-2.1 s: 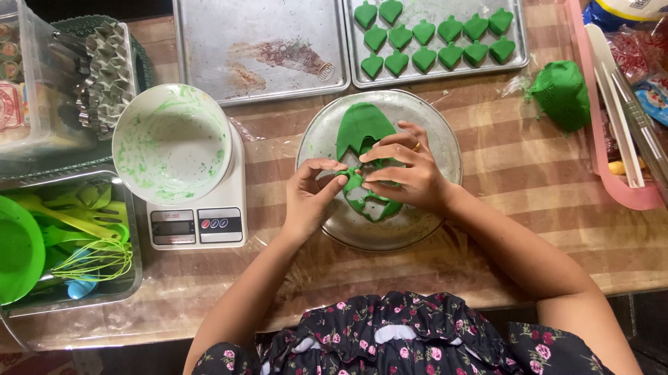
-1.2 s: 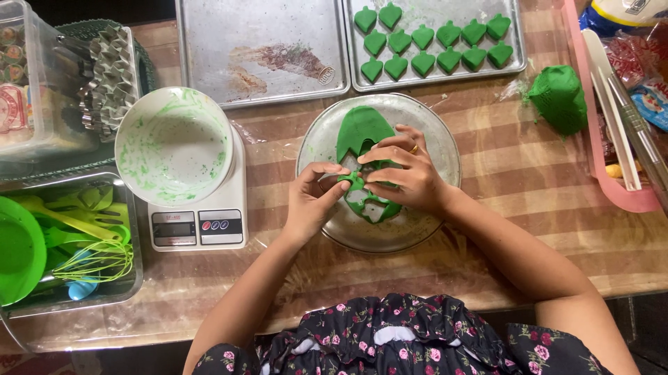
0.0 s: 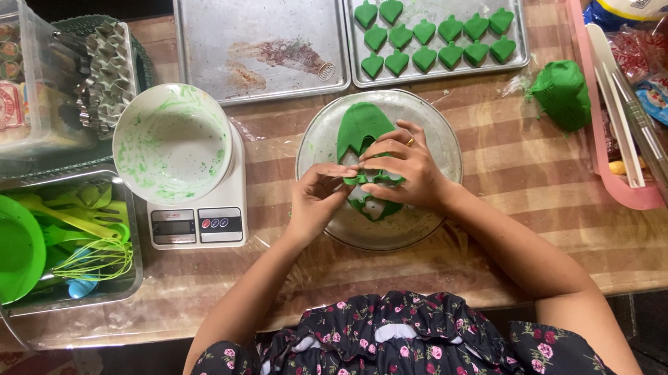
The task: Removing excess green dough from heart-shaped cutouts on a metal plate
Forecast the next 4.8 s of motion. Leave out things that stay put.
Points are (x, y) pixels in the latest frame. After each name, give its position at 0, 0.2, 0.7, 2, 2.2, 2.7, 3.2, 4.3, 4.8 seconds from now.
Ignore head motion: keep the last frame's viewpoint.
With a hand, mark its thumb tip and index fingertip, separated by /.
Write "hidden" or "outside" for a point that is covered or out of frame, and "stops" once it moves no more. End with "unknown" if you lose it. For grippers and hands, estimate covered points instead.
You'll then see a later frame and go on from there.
green heart-shaped dough cutout: hidden hidden hidden hidden hidden hidden (387, 163) (369, 184) (361, 179)
right hand: (357, 185)/(364, 169) (359, 183)/(365, 175) (362, 183)/(369, 177) (365, 188)/(365, 173) (359, 194)/(362, 173) (369, 176)/(374, 169) (408, 132)/(405, 118) (366, 190)/(358, 175) (354, 185)/(348, 180)

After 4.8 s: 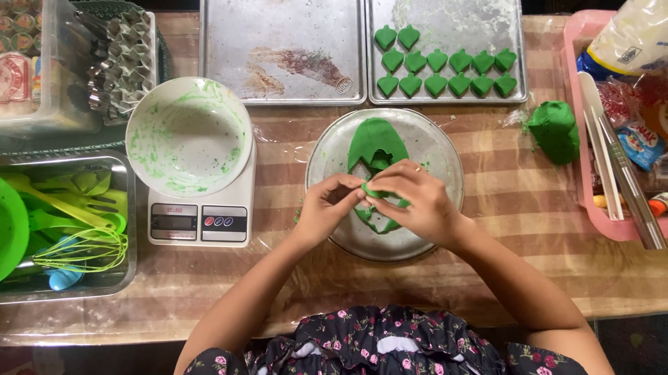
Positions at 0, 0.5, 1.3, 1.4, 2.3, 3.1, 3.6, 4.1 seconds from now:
green heart-shaped dough cutout: (378, 191) (375, 191) (440, 43) (443, 28) (433, 39) stops
small metal cookie cutter: (381, 160) (381, 160) (381, 160) (381, 160) (381, 160) (381, 160) (394, 150) (393, 153)
left hand: (366, 194)/(366, 183) (362, 187)/(362, 173) (349, 186)/(351, 168) (349, 185)/(352, 165) (346, 185)/(353, 168) (346, 184)/(354, 173) stops
right hand: (372, 196)/(368, 189) (368, 198)/(366, 185) (445, 46)/(450, 40) (454, 23)/(457, 20) (426, 44)/(433, 27) (379, 176)/(380, 146) (404, 157)/(387, 133) (381, 162)/(386, 135)

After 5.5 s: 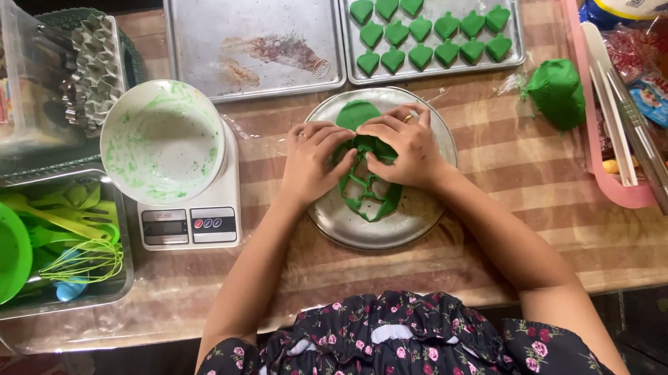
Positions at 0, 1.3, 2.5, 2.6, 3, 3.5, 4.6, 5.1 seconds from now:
left hand: (353, 149)/(354, 137) (362, 148)/(366, 149) (360, 151)/(363, 153) (359, 152)/(363, 152) (356, 147)/(362, 147) (361, 152)/(363, 146) (356, 152)/(360, 151) (355, 151)/(360, 151)
right hand: (369, 155)/(359, 132) (388, 137)/(382, 136) stops

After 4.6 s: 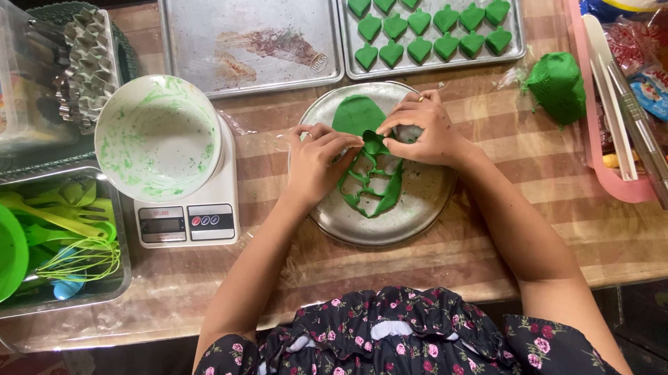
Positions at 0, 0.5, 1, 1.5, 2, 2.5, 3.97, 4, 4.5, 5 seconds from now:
right hand: (385, 140)/(382, 135) (386, 136)/(384, 135) (382, 139)/(382, 136) (383, 138)/(381, 136) (382, 136)/(384, 135) (382, 137)/(382, 135) (374, 158)/(375, 131) (373, 160)/(374, 132) (370, 155)/(370, 135) (375, 153)/(371, 140)

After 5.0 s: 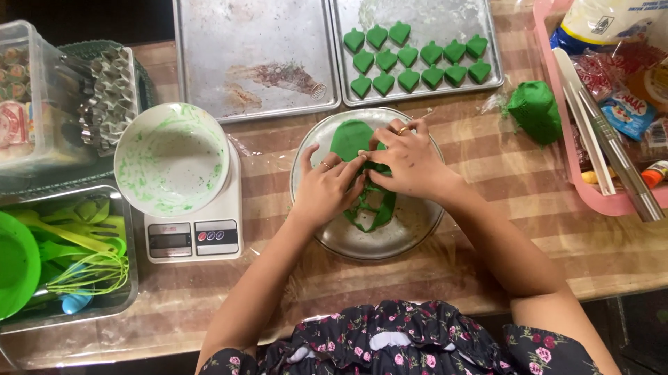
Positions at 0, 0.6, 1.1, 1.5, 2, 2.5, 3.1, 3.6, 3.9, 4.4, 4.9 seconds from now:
left hand: (359, 174)/(362, 157) (366, 177)/(361, 152) (364, 173)/(363, 156) (367, 181)/(368, 177) (366, 182)/(368, 180) (365, 179)/(368, 167) (365, 176)/(362, 155) stops
right hand: (371, 172)/(366, 160) (383, 158)/(368, 132) (377, 158)/(367, 128) (373, 161)/(366, 127) (369, 156)/(364, 121) (369, 156)/(366, 121) (369, 152)/(365, 124) stops

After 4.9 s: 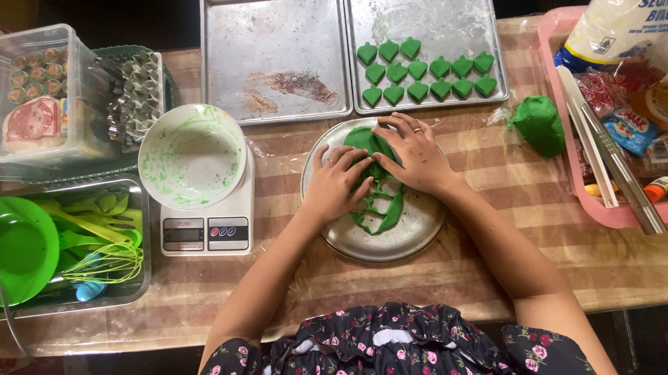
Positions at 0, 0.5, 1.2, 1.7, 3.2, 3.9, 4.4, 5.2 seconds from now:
left hand: (369, 178)/(370, 161) (369, 177)/(369, 162) (370, 177)/(370, 167) (368, 174)/(367, 169) (376, 186)/(377, 182) (373, 183)/(374, 183) (372, 180)/(372, 181) (368, 175)/(368, 176)
right hand: (375, 156)/(373, 131) (376, 155)/(374, 129) (375, 157)/(376, 128) (377, 156)/(376, 128) (377, 155)/(377, 129) (376, 158)/(376, 131) (380, 160)/(375, 131) (387, 167)/(373, 135)

